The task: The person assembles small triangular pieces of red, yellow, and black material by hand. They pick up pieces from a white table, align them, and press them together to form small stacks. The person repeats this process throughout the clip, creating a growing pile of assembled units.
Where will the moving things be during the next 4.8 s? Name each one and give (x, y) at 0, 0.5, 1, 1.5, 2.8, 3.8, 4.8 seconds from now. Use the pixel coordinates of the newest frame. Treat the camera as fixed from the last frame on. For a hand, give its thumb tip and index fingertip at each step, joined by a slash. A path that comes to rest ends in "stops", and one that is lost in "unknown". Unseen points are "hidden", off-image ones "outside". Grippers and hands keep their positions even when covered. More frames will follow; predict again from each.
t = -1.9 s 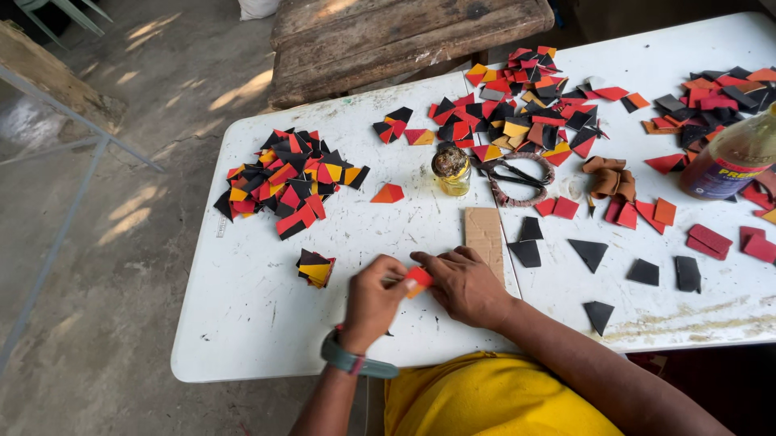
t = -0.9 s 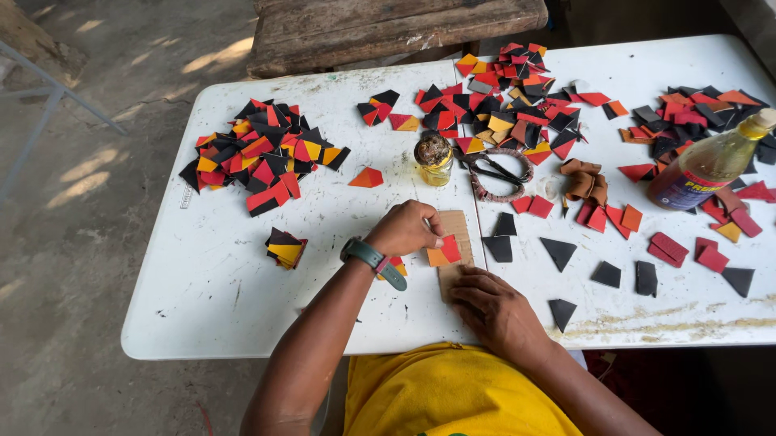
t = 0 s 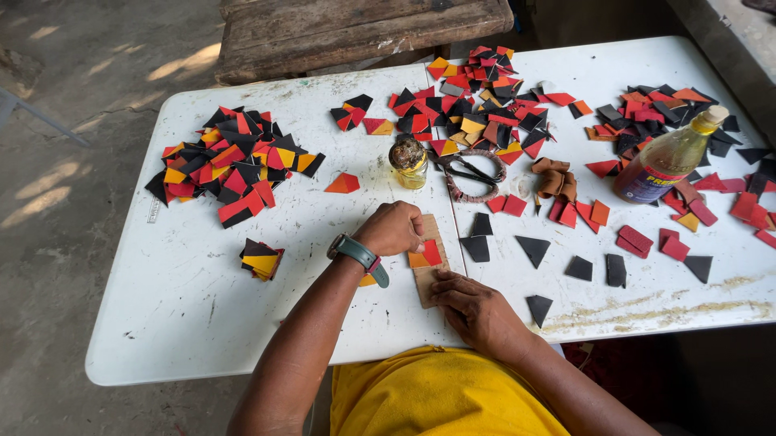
left hand: (421, 250)/(415, 237) (421, 255)/(406, 232) (420, 255)/(404, 228) (420, 252)/(401, 227) (418, 252)/(397, 225) (419, 249)/(398, 222) (420, 254)/(400, 228)
right hand: (443, 310)/(435, 302) (451, 320)/(448, 308) (591, 257)/(598, 230) (703, 258)/(693, 234) (561, 315)/(549, 269) (655, 265)/(648, 245) (637, 264)/(632, 246)

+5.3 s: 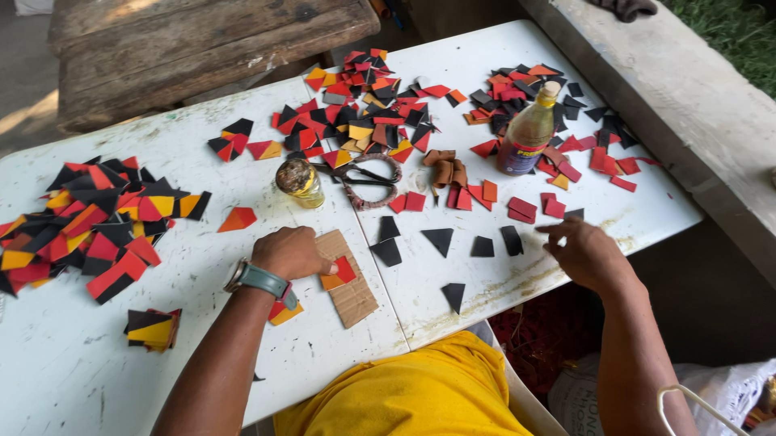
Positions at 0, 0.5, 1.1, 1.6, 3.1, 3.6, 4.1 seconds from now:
red and orange piece: (337, 274) (336, 272) (336, 276) (340, 271) (335, 279) (335, 282) (332, 290)
black rectangular piece: (512, 241) (512, 241) (512, 243) (403, 259) (362, 274) (361, 276) (360, 280)
left hand: (332, 272)/(307, 250) (330, 271)/(305, 250) (331, 275)/(307, 254) (338, 276)/(332, 264) (345, 276)/(335, 264) (346, 279)/(336, 267) (345, 298)/(336, 272)
right hand: (548, 244)/(537, 233) (538, 272)/(519, 248) (511, 254)/(524, 234) (409, 261)/(400, 232) (367, 274)/(362, 264) (367, 276)/(362, 266) (368, 293)/(359, 271)

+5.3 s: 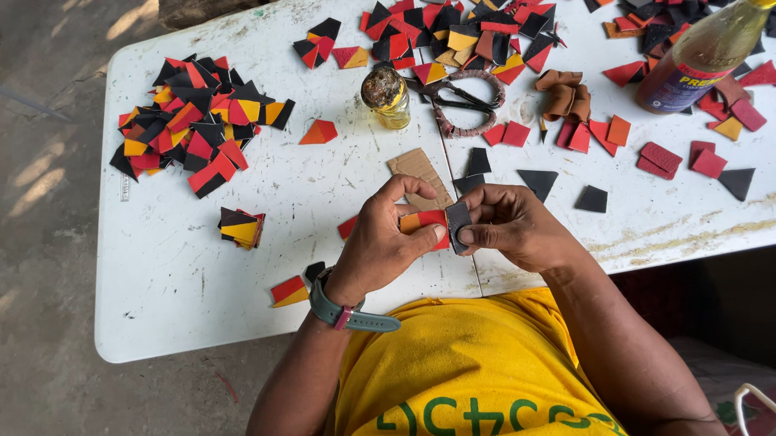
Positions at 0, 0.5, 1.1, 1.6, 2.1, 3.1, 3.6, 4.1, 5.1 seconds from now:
red and orange piece: (426, 226) (423, 223) (419, 218) (420, 212) (432, 232) (413, 224) (412, 233) (424, 186) (418, 186)
black rectangular piece: (458, 225) (455, 221) (448, 212) (453, 217) (458, 228) (447, 226) (446, 230) (445, 179) (437, 184)
left hand: (441, 232)/(432, 194) (440, 224)/(423, 192) (433, 217)/(434, 195) (430, 209)/(430, 199) (434, 214)/(430, 207) (431, 214)/(422, 209) (434, 221)/(427, 216) (421, 175)/(424, 162) (422, 207)/(417, 199)
right hand: (465, 235)/(458, 215) (456, 233)/(455, 213) (451, 223)/(445, 197) (462, 213)/(461, 207) (460, 224)/(460, 213) (452, 215)/(449, 206) (445, 215)/(445, 213) (453, 243)/(447, 222) (432, 224)/(425, 187)

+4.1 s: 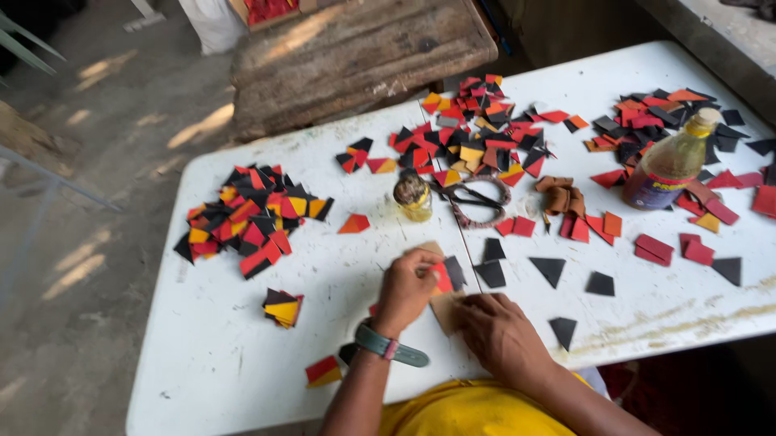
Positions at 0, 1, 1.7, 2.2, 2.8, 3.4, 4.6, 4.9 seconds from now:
red and orange piece: (436, 279) (431, 278) (429, 286) (429, 285) (429, 285) hidden (421, 304) (419, 301)
black rectangular piece: (455, 272) (447, 276) (446, 283) (438, 278) (438, 278) hidden (438, 294) (438, 292)
brown cardboard strip: (443, 296) (429, 289) (426, 298) (426, 298) (426, 298) (426, 298) (423, 315) (428, 311)
left hand: (433, 268)/(436, 257) (435, 297)/(430, 290) (432, 300)/(425, 293) (429, 301)/(424, 295) (431, 307)/(426, 302) (427, 301)/(425, 296) (418, 294)/(415, 295) (418, 293)/(412, 290)
right hand: (465, 331)/(458, 311) (444, 313)/(437, 279) (444, 317)/(436, 284) (437, 313)/(428, 276) (448, 327)/(441, 288) (435, 311)/(430, 276) (447, 356)/(441, 335) (451, 352)/(444, 330)

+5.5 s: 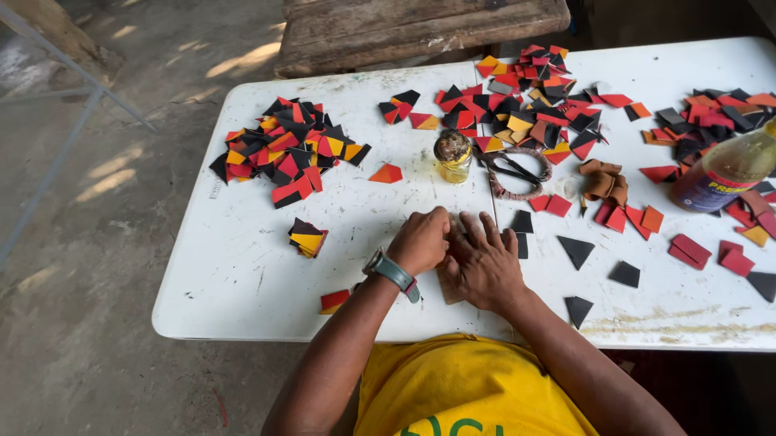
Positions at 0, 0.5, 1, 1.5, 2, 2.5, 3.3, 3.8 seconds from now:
red and orange piece: (368, 210) (304, 167) (310, 185) stops
red and yellow piece: (404, 261) (404, 261) (409, 258) (447, 261) (448, 263) (443, 264) (449, 258) (450, 258)
black rectangular piece: (382, 199) (312, 149) (318, 168) stops
left hand: (442, 240)/(443, 228) (293, 161)/(292, 152) (407, 266)/(402, 256) (439, 257)/(436, 250) (439, 259)/(429, 248) (434, 262)/(426, 237) (436, 259)/(424, 239) (436, 261)/(424, 243)
right hand: (450, 262)/(451, 221) (472, 305)/(465, 274) (466, 310)/(456, 296) (463, 312)/(460, 301) (465, 314)/(458, 302) (466, 316)/(462, 305) (478, 312)/(465, 301) (486, 327)/(474, 316)

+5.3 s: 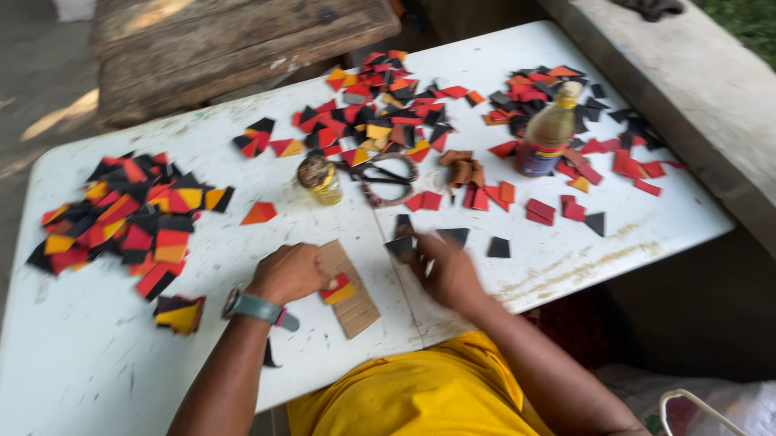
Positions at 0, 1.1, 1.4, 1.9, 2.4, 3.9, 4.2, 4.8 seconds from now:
small black trapezoid piece: (404, 226) (356, 279) stops
left hand: (332, 288)/(314, 274) (329, 289)/(314, 274) (329, 291)/(313, 275) (329, 290)/(313, 277) (332, 290)/(315, 276) (339, 294)/(323, 272) (347, 304)/(337, 283) (333, 286)/(332, 277)
right hand: (410, 255)/(402, 237) (366, 274)/(363, 264) (361, 270)/(366, 269) (362, 275)/(365, 270) (375, 280)/(367, 263) (387, 308)/(378, 281) (382, 314)/(375, 280) (363, 324)/(362, 284)

